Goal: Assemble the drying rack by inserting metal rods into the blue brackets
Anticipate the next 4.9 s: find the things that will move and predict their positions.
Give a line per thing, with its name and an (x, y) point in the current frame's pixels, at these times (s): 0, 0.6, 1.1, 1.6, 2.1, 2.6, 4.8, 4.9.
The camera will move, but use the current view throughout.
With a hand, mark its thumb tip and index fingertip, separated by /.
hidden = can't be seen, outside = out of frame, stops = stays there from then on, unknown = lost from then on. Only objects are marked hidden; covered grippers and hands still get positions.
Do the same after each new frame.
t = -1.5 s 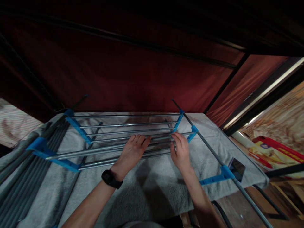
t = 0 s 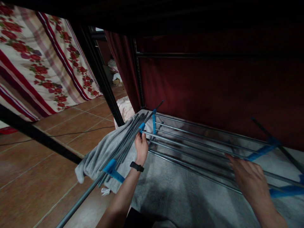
metal drying rack with blue brackets: (197, 151) (197, 150) (197, 150) (196, 150) (197, 150) (195, 150) (192, 146) (192, 146)
left hand: (144, 133)/(145, 131) (144, 132)/(146, 132) (144, 132)/(145, 130) (144, 132)/(144, 130) (144, 132)/(144, 129) (144, 132)/(144, 130) (144, 149)/(139, 141) (151, 158)/(150, 151)
right hand: (232, 167)/(226, 154) (230, 165)/(226, 155) (230, 167)/(226, 156) (233, 168)/(226, 155) (231, 167)/(226, 154) (229, 167)/(224, 153) (264, 197)/(260, 183) (271, 212)/(270, 199)

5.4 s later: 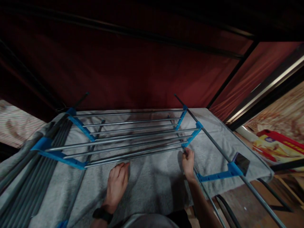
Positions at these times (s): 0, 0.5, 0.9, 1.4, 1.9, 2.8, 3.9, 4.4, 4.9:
left hand: (125, 171)/(130, 165) (110, 171)/(112, 171) (84, 177)/(73, 173) (85, 164)/(84, 162) (87, 163)/(86, 163) (86, 162)/(86, 162) stops
right hand: (186, 154)/(184, 150) (153, 159)/(145, 154) (154, 153)/(147, 149) (156, 153)/(148, 150) (157, 154)/(148, 151) (154, 153)/(148, 151) (151, 153)/(145, 152) (150, 153)/(145, 151) (148, 152)/(145, 149)

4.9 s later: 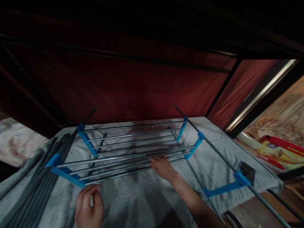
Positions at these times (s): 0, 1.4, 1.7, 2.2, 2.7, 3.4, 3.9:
metal drying rack with blue brackets: (140, 154) (141, 145) (142, 146) (142, 145) (142, 145) (145, 147) (141, 149)
right hand: (151, 164)/(148, 160) (174, 161)/(167, 157) (196, 157)/(195, 152) (197, 146)/(200, 138) (196, 146)/(199, 138) (197, 154)/(200, 146) (189, 164)/(187, 157)

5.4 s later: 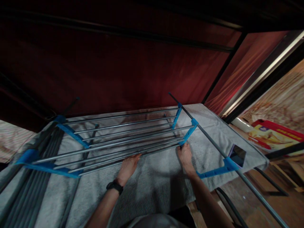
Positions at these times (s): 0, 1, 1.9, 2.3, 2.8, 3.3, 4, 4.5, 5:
left hand: (138, 159)/(142, 156) (130, 164)/(131, 162) (145, 151)/(151, 144) (143, 151)/(151, 145) (142, 149)/(152, 142) (142, 148)/(151, 142) (146, 151)/(150, 142) (146, 147)/(152, 138) (144, 142)/(152, 134)
right hand: (180, 148)/(181, 145) (179, 149)/(184, 147) (184, 144)/(187, 138) (183, 142)/(186, 136) (184, 137)/(184, 134) (185, 136)/(184, 137) (183, 137)/(183, 136) (184, 138)/(190, 129) (186, 135)/(190, 126)

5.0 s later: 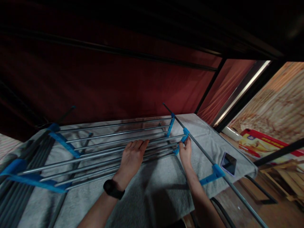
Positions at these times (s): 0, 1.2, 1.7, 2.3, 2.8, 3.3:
left hand: (140, 150)/(149, 142) (140, 148)/(149, 141) (144, 151)/(149, 145) (148, 152)/(149, 148) (137, 156)/(142, 149) (36, 179)/(25, 176)
right hand: (181, 143)/(184, 135) (180, 143)/(184, 134) (179, 143)/(183, 138) (168, 151)/(169, 146) (165, 141)/(164, 141) (166, 142)/(165, 142)

